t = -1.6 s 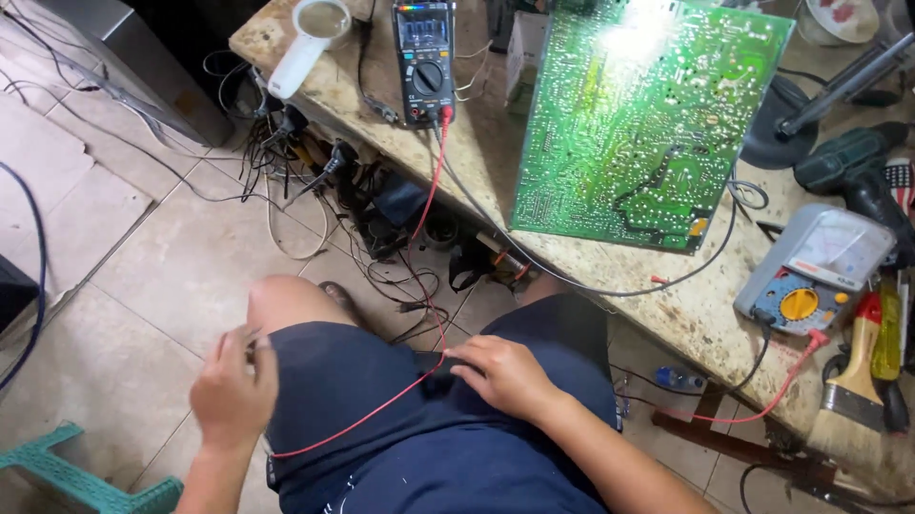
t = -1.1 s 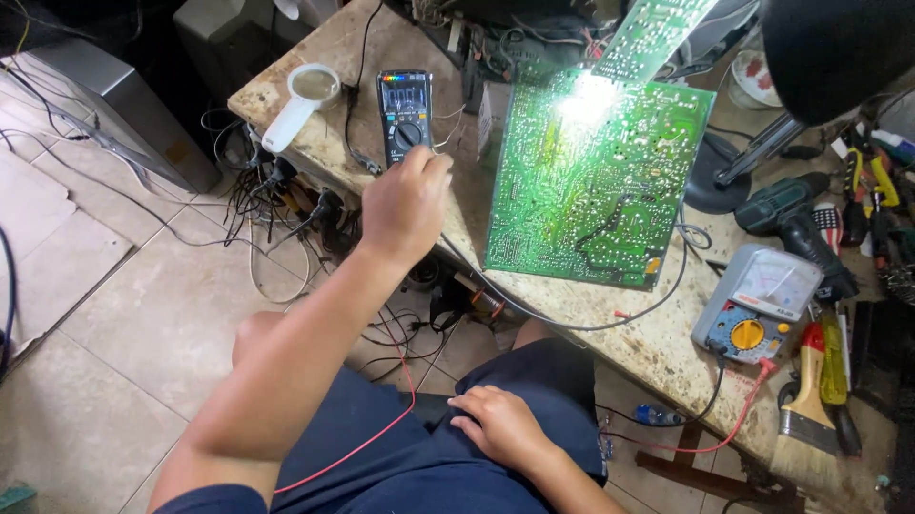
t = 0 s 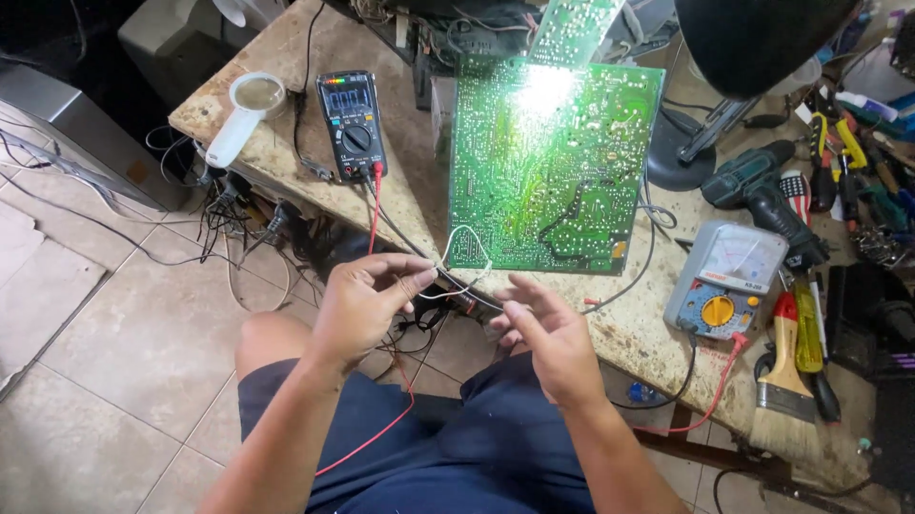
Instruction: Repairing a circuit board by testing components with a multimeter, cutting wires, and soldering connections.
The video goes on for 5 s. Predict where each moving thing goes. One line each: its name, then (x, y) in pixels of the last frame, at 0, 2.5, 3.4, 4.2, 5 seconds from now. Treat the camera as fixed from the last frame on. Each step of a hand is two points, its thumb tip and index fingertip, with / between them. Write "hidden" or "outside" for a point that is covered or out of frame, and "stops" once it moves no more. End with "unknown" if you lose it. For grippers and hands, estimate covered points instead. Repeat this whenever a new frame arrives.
short white wire: (469, 246) hidden (462, 359) (460, 365) (464, 382)
yellow-handled wire stripper: (835, 138) outside (510, 359) stops
left hand: (433, 273)/(429, 261) (510, 370)/(522, 352) (475, 315)/(479, 309) (470, 317)/(471, 314) (470, 318)/(469, 329)
right hand: (509, 309)/(509, 277) outside (541, 379)/(499, 365) (517, 384)/(493, 366) (514, 380)/(507, 381)

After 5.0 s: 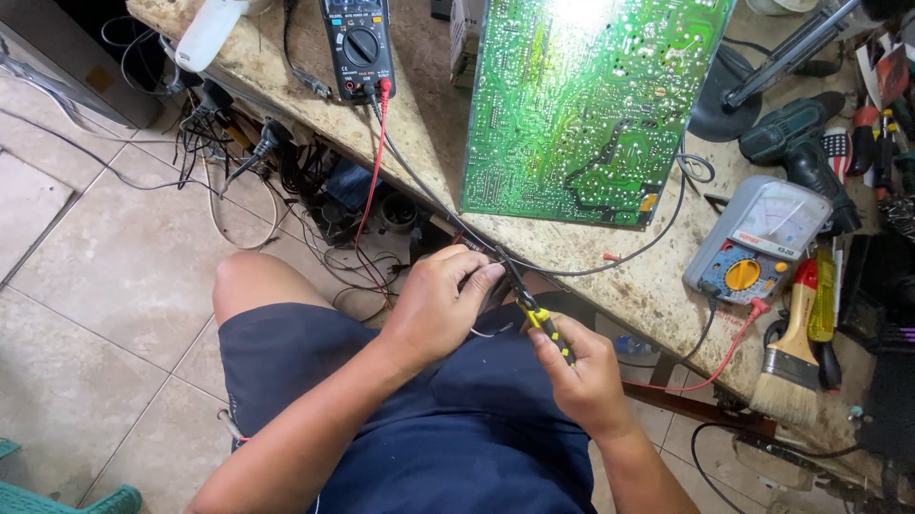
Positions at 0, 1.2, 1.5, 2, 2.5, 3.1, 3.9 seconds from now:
short white wire: (480, 333) (416, 364) (405, 350) (367, 338) (427, 353) (530, 331) (584, 311)
yellow-handled wire stripper: (536, 311) (873, 270) (882, 140) hidden hidden hidden hidden
thin solder wire: hidden hidden hidden hidden (493, 279) (557, 280) (663, 281)
left hand: (498, 267)/(493, 278) (449, 298)/(412, 311) (419, 283)/(417, 300) (365, 284)/(384, 285) (436, 301)/(457, 305) (557, 272)/(571, 270) (607, 248)/(612, 260)
right hand: (537, 334)/(527, 335) (842, 271)/(856, 270) (840, 161)/(886, 167) (468, 347)/(462, 337) (483, 324)/(479, 303) (636, 254)/(632, 239) (641, 290)/(640, 245)

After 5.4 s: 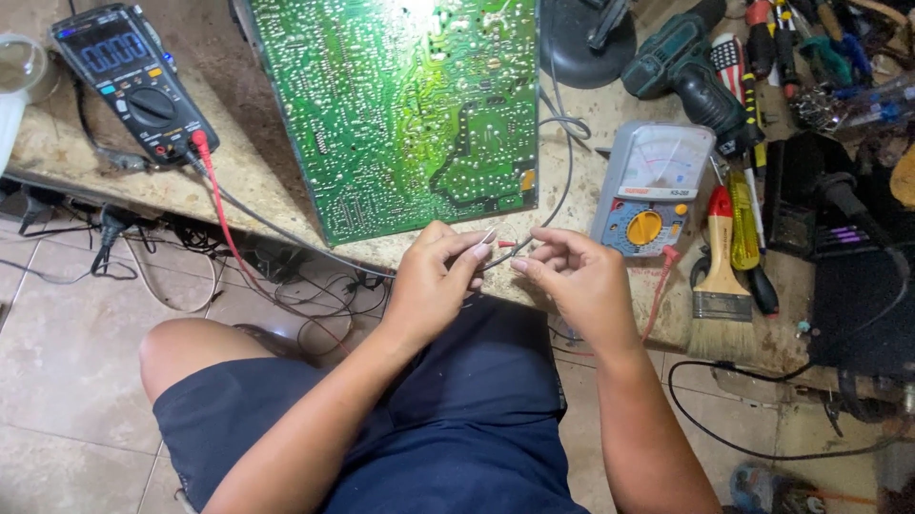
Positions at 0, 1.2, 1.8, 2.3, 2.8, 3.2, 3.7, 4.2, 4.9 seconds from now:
short white wire: (483, 243) (506, 247) (492, 310) stops
thin solder wire: (549, 311) (500, 308) hidden hidden hidden hidden hidden hidden hidden
soldering iron: (855, 210) (899, 317) outside (655, 306) (649, 307) (643, 307) stops
left hand: (481, 247)/(491, 235) (502, 251)/(499, 250) (506, 244)/(504, 245) (515, 246)/(513, 246) stops
right hand: (518, 265)/(534, 231) (894, 314)/(890, 298) outside (676, 323)/(664, 312) (656, 321)/(657, 307) (643, 320)/(650, 306) stops

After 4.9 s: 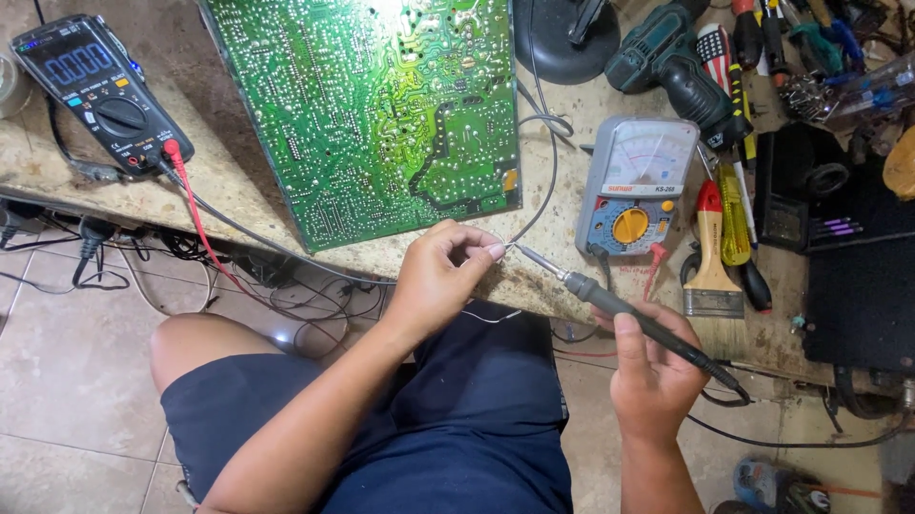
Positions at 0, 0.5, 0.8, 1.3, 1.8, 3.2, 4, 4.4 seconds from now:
short white wire: (476, 317) (480, 317) (480, 311) (497, 257) (485, 334) (363, 445) (375, 323) (379, 318)
thin solder wire: hidden hidden hidden hidden hidden (396, 328) (380, 233) (377, 227)
soldering iron: (618, 307) (631, 309) (636, 309) (653, 311) (657, 310) (481, 301) (565, 248) (540, 229)
left hand: (497, 248)/(496, 252) (493, 244)/(491, 253) (487, 235)/(490, 250) (497, 261)/(484, 272) (493, 264)/(479, 279) (435, 348)/(426, 354) (361, 254)/(326, 298) (359, 243)/(331, 297)
right hand: (621, 321)/(629, 306) (639, 322)/(643, 307) (645, 322)/(651, 310) (667, 333)/(679, 317) (670, 340)/(690, 322) (453, 358)/(477, 340) (564, 273)/(580, 233) (562, 239)/(547, 215)

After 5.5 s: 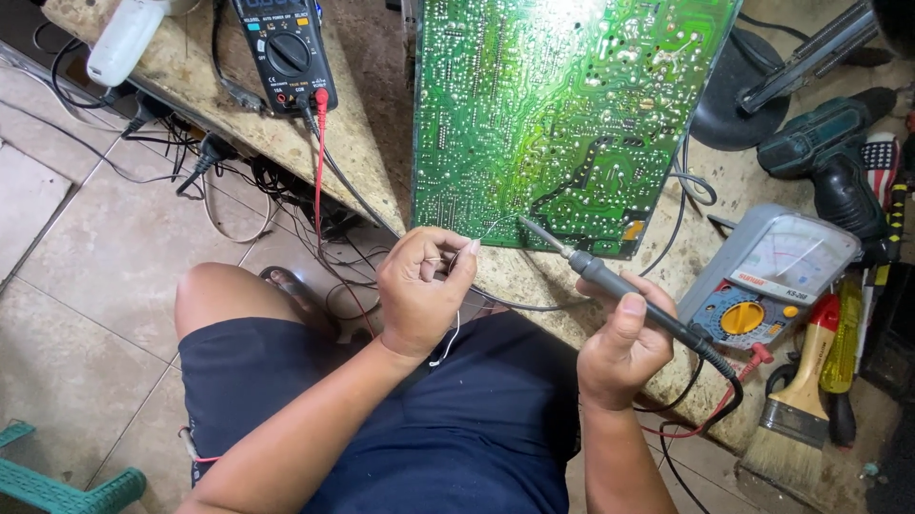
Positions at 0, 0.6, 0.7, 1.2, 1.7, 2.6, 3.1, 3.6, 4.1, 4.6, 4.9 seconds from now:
short white wire: (456, 331) (454, 332) (454, 333) (454, 334) (453, 333) (477, 272) (491, 295) (500, 304) stops
thin solder wire: (493, 227) (494, 228) (493, 228) (495, 227) (494, 226) (474, 361) stops
left hand: (469, 243)/(429, 287) (469, 245)/(432, 285) (469, 243)/(434, 285) (469, 242)/(435, 283) (469, 242)/(436, 283) (470, 270)/(472, 275) (497, 229)/(500, 221) (502, 216)/(495, 210) (494, 217)/(491, 214) stops
right hand: (635, 294)/(620, 272) (628, 292)/(616, 269) (628, 292)/(616, 269) (629, 293)/(618, 270) (628, 293)/(616, 269) (659, 306)/(647, 281) (649, 303)/(636, 277) (640, 298)/(628, 273) (628, 296)/(619, 273) stops

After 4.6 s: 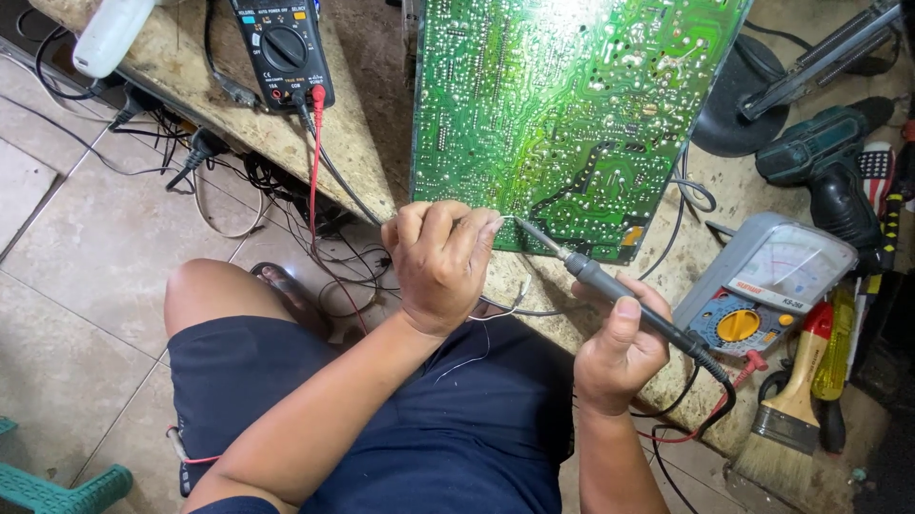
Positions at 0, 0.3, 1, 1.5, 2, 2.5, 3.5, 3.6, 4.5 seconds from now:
short white wire: (493, 306) (494, 304) (495, 303) (484, 310) (488, 305) (496, 302) (471, 268) stops
soldering iron: (613, 291) (615, 292) (622, 293) (840, 417) outside hidden hidden hidden hidden
white magnifying glass: (116, 26) (116, 26) (116, 26) (116, 26) (116, 26) (116, 26) outside outside (119, 209)
left hand: (495, 221)/(488, 218) (493, 221)/(487, 217) (496, 220)/(489, 217) (514, 228)/(503, 220) (502, 214)/(506, 221) (496, 214)/(502, 215) (136, 37)/(83, 3) (141, 11)/outside (145, 217)/(139, 201)
right hand: (626, 299)/(617, 275) (630, 303)/(619, 277) (636, 304)/(624, 278) (858, 448)/(872, 425) outside outside (725, 353)/(741, 338) (686, 362)/(693, 349) (610, 385)/(616, 379)

